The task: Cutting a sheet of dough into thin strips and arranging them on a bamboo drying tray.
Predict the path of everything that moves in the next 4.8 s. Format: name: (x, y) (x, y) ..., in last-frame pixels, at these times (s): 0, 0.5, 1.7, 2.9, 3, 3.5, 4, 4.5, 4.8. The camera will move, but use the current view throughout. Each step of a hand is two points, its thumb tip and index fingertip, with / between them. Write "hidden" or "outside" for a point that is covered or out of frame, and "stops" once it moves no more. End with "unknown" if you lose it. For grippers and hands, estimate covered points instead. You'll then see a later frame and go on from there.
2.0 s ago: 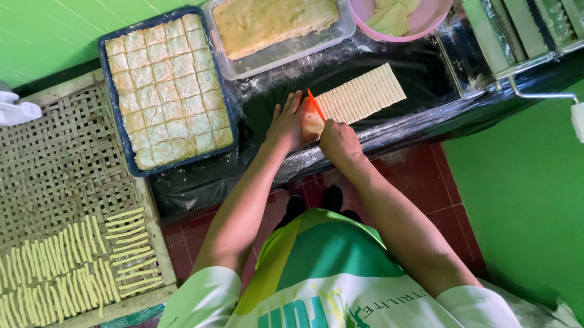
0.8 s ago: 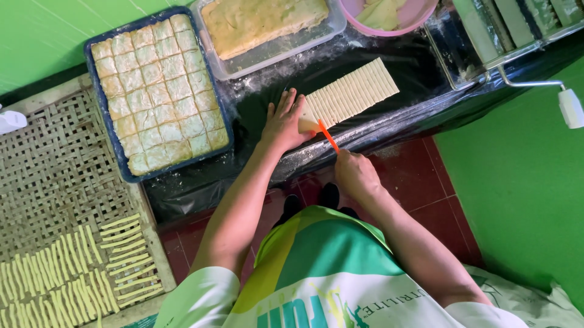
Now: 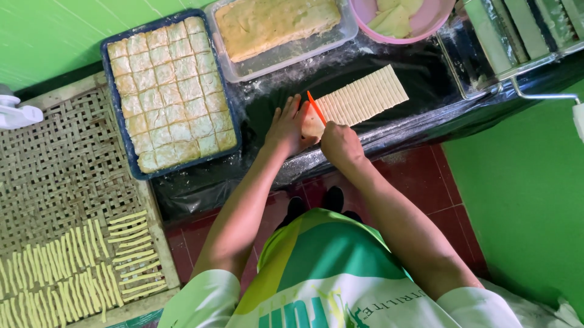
orange plastic spatula: (317, 108) (321, 123) (326, 133) (316, 117) (319, 124) (325, 135) (327, 139) (310, 109) (310, 113)
right hand: (328, 138)/(332, 135) (333, 151)/(337, 151) (337, 160)/(342, 161) (329, 144)/(332, 143) (331, 153)/(335, 153) (337, 164)/(341, 164) (337, 165)/(342, 166) (322, 139)/(327, 137) (323, 141)/(327, 140)

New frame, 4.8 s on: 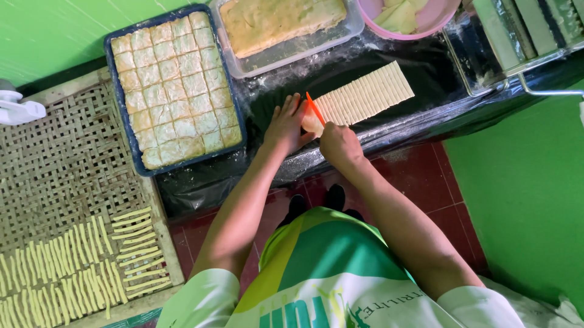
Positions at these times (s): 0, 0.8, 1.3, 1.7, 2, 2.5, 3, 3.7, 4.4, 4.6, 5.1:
orange plastic spatula: (315, 108) (326, 132) (332, 144) (316, 114) (314, 107) (314, 113) (325, 133) (320, 126) (330, 71) (361, 26) outside
small dough offcut: (309, 124) (309, 124) (309, 124) (309, 124) (309, 124) (309, 124) (309, 124) (309, 124) (309, 115) (311, 110) (319, 123)
left hand: (313, 138)/(303, 98) (314, 135)/(302, 99) (314, 135)/(303, 98) (312, 137)/(302, 99) (310, 138)/(301, 100) (311, 135)/(301, 101) (313, 133)/(302, 100) (311, 133)/(301, 100) (307, 112)/(303, 103) (307, 108)/(306, 104) (304, 122)/(302, 107)
right hand: (327, 137)/(331, 136) (336, 159)/(341, 158) (343, 167)/(349, 172) (328, 140)/(332, 140) (326, 136)/(329, 135) (327, 141)/(329, 141) (334, 161)/(340, 161) (331, 151)/(336, 153) (348, 85)/(349, 77) (375, 42)/(378, 35) outside

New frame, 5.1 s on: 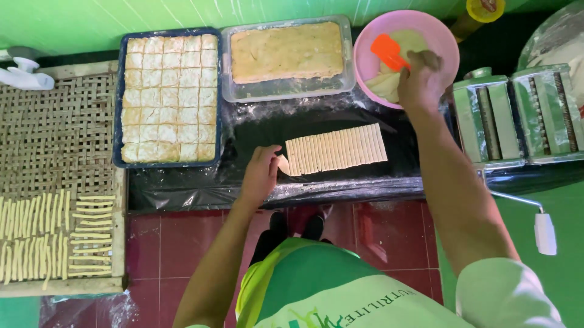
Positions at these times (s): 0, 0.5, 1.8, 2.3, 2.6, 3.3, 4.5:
orange plastic spatula: (392, 56) (407, 72) stops
small dough offcut: (284, 165) (321, 153) (437, 106) stops
thin dough strip: (381, 142) (381, 142) (379, 144) (394, 170) (388, 232) (319, 211) (339, 201)
thin dough strip: (378, 143) (378, 143) (378, 143) (378, 143) (378, 143) (378, 143) (398, 202)
left hand: (276, 158)/(277, 144) (318, 151)/(322, 133) (348, 193)/(348, 182) (317, 159)/(332, 146) (342, 144)/(385, 138) (301, 165)/(343, 154) (318, 152)/(363, 139)
right hand: (405, 70)/(408, 56) (319, 168)/(318, 160) (376, 130)/(379, 123) (399, 176)/(401, 170) (387, 218)/(384, 208) (385, 135)/(383, 126) (404, 194)/(402, 186)

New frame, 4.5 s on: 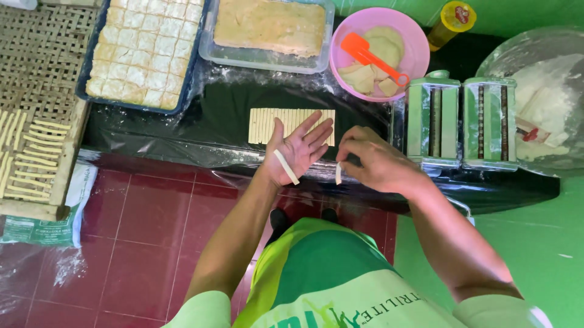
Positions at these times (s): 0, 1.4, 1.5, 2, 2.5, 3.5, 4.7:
thin dough strip: (286, 167) (271, 183) (272, 183) (273, 166) (299, 175) (264, 184) (292, 183)
thin dough strip: (339, 172) (279, 179) (279, 180) (281, 162) (306, 171) (272, 178) (301, 179)
thin dough strip: (333, 128) (333, 128) (335, 129) (332, 142) (313, 173) (272, 173) (304, 176)
thin dough strip: (329, 118) (329, 118) (329, 118) (329, 118) (329, 118) (332, 128) (311, 174)
left hand: (273, 117)/(319, 112) (259, 138)/(303, 133) (259, 137)/(303, 132) (259, 118)/(305, 113) (291, 127)/(336, 139) (249, 137)/(294, 128) (283, 136)/(328, 146)
right hand: (345, 165)/(344, 157) (340, 118)/(343, 111) (339, 117)/(343, 108) (340, 143)/(343, 137) (313, 160)/(312, 153) (334, 115)/(337, 108) (308, 161)/(308, 155)

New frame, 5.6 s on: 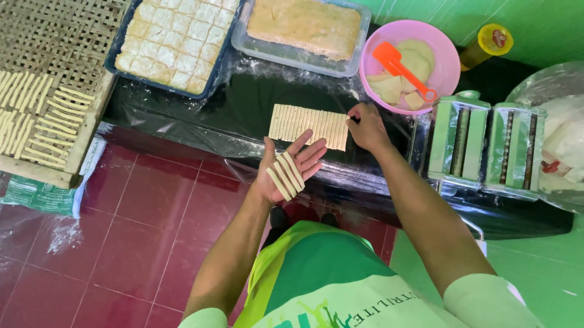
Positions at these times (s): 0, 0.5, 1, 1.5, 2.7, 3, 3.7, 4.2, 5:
thin dough strip: (278, 184) (283, 171) (301, 182) (288, 189) (276, 180) (290, 182) (273, 196) (269, 194) (288, 195)
thin dough strip: (285, 179) (289, 166) (309, 178) (295, 184) (283, 174) (298, 178) (280, 191) (276, 189) (296, 190)
thin dough strip: (290, 174) (294, 161) (315, 173) (300, 179) (288, 169) (303, 172) (285, 185) (281, 183) (300, 186)
thin dough strip: (295, 169) (299, 157) (322, 171) (306, 176) (293, 166) (309, 171) (288, 183) (284, 181) (307, 185)
thin dough strip: (346, 133) (351, 138) (334, 176) (312, 175) (298, 165) (315, 171) (292, 182) (288, 180) (314, 185)
thin dough strip: (341, 132) (341, 132) (341, 132) (341, 132) (347, 155) (336, 185) (297, 176) (291, 173) (322, 182)
thin dough strip: (338, 131) (338, 131) (338, 131) (338, 131) (338, 131) (338, 131) (338, 131) (331, 138) (337, 192)
left hand: (265, 135)/(311, 132) (268, 123)/(315, 118) (293, 132)/(341, 140) (277, 140)/(327, 141) (262, 130)/(308, 127) (280, 135)/(328, 136) (259, 150)/(305, 144) (254, 147)/(301, 141) (282, 146)/(329, 151)
right hand: (348, 121)/(352, 113) (357, 136)/(360, 132) (333, 165)/(329, 157) (352, 114)/(350, 107) (351, 146)/(354, 140) (336, 165)/(329, 157) (338, 116)/(338, 104) (337, 116)/(341, 113) (325, 150)/(324, 142)

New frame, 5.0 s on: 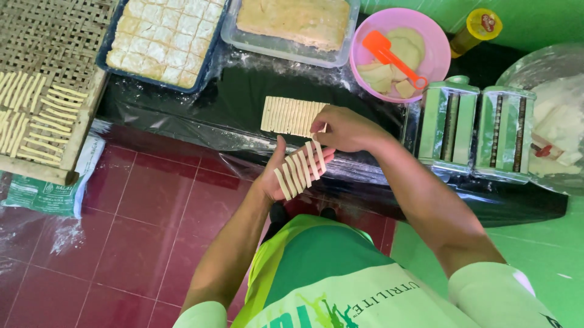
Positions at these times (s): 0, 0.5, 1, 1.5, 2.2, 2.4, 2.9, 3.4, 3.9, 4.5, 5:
thin dough strip: (283, 184) (267, 196) (262, 205) (262, 214) (240, 222) (221, 230) (101, 293) outside outside outside outside
thin dough strip: (290, 179) (274, 191) (268, 199) (267, 209) (246, 214) (227, 223) (107, 284) outside outside outside outside
thin dough strip: (295, 175) (278, 185) (272, 193) (270, 201) (249, 207) (230, 216) (109, 275) outside outside outside outside
thin dough strip: (300, 171) (283, 180) (276, 188) (274, 197) (253, 202) (234, 211) (113, 268) (4, 225) outside outside outside
thin dough strip: (306, 169) (287, 176) (281, 184) (278, 193) (257, 198) (239, 206) (117, 262) (10, 220) outside outside outside
thin dough strip: (312, 161) (293, 167) (286, 174) (282, 182) (261, 187) (243, 196) (117, 250) (13, 209) outside outside outside
thin dough strip: (320, 154) (295, 159) (291, 166) (289, 173) (251, 183) (207, 202) outside outside outside outside outside
thin dough strip: (325, 116) (325, 116) (321, 122) (317, 123) (312, 127) (295, 154) outside outside outside outside outside
left hand: (276, 135)/(323, 141) (254, 148)/(299, 144) (242, 158)/(289, 148) (240, 170)/(284, 157) (215, 177)/(261, 161) (195, 186)/(245, 169) (59, 255)/(120, 221) outside/(32, 178) outside/(14, 132) outside/(4, 113) outside/(5, 114)
right hand: (318, 138)/(317, 131) (329, 111)/(328, 97) (325, 108)/(328, 103) (320, 109)/(322, 102) (323, 120)/(327, 118) (326, 141)/(325, 136) (163, 171)/(163, 163) (65, 159)/(71, 146) (45, 97)/(51, 88) (65, 94)/(64, 81) (83, 87)/(82, 74)

